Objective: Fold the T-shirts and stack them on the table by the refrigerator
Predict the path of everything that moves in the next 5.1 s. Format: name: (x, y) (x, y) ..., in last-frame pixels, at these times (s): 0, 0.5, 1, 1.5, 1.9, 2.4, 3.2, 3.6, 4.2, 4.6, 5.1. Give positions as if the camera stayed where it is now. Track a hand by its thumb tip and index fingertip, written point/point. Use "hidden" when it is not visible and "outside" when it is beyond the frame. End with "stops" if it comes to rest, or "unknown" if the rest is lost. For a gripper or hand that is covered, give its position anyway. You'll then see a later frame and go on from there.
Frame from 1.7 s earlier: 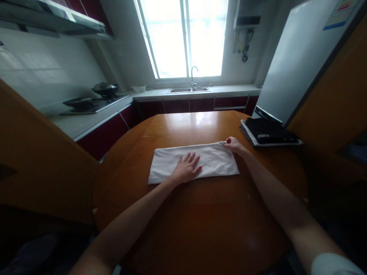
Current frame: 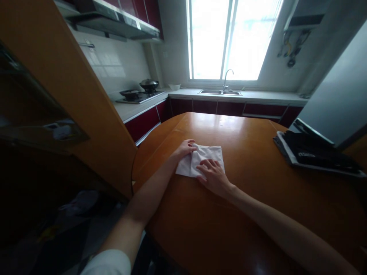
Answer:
left hand: (199, 150)/(196, 142) (196, 144)/(193, 136) (188, 145)/(186, 137) (189, 145)/(186, 138) (195, 148)/(197, 142) (179, 172)/(182, 172) (193, 149)/(196, 146) (197, 154)/(196, 146) (197, 155)/(197, 146) (194, 152)/(193, 144) unknown
right hand: (198, 177)/(196, 171) (191, 162)/(191, 166) (181, 171)/(181, 175) (180, 175)/(176, 177) (206, 171)/(205, 163) (210, 175)/(209, 169) (216, 176)/(207, 166) (213, 161)/(214, 154) (215, 146)/(219, 142) (205, 165)/(206, 156) (215, 161)/(213, 156)

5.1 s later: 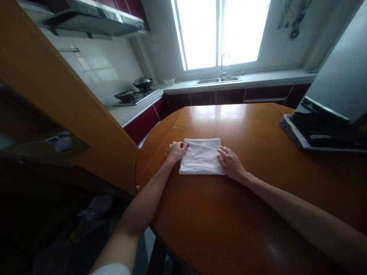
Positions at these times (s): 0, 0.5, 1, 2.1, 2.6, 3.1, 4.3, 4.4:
white T-shirt: (201, 157) (202, 156) (201, 154) outside outside (348, 113) (343, 125) (343, 125)
right hand: (219, 156)/(217, 151) (220, 153)/(219, 149) (219, 149)/(222, 141) outside (361, 96)/outside unknown

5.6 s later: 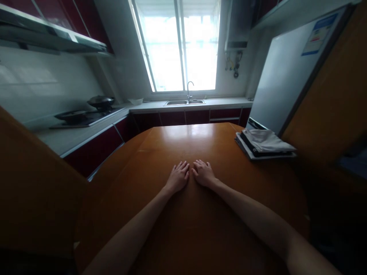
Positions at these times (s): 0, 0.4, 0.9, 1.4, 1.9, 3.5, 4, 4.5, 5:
white T-shirt: (267, 141) (267, 141) (266, 139) (187, 178) (187, 183) (133, 147) (129, 150) (132, 139) (136, 127)
left hand: (188, 172)/(190, 165) (188, 171)/(190, 164) (188, 171)/(189, 164) (173, 161)/(174, 157) (177, 171)/(178, 169) (129, 166)/(125, 164) (129, 171)/(133, 166) unknown
right hand: (193, 169)/(193, 163) (243, 144)/(242, 137) (257, 142)/(255, 143) (179, 197)/(184, 199) (210, 158)/(208, 165) (210, 159)/(208, 165) (209, 160)/(207, 165) stops

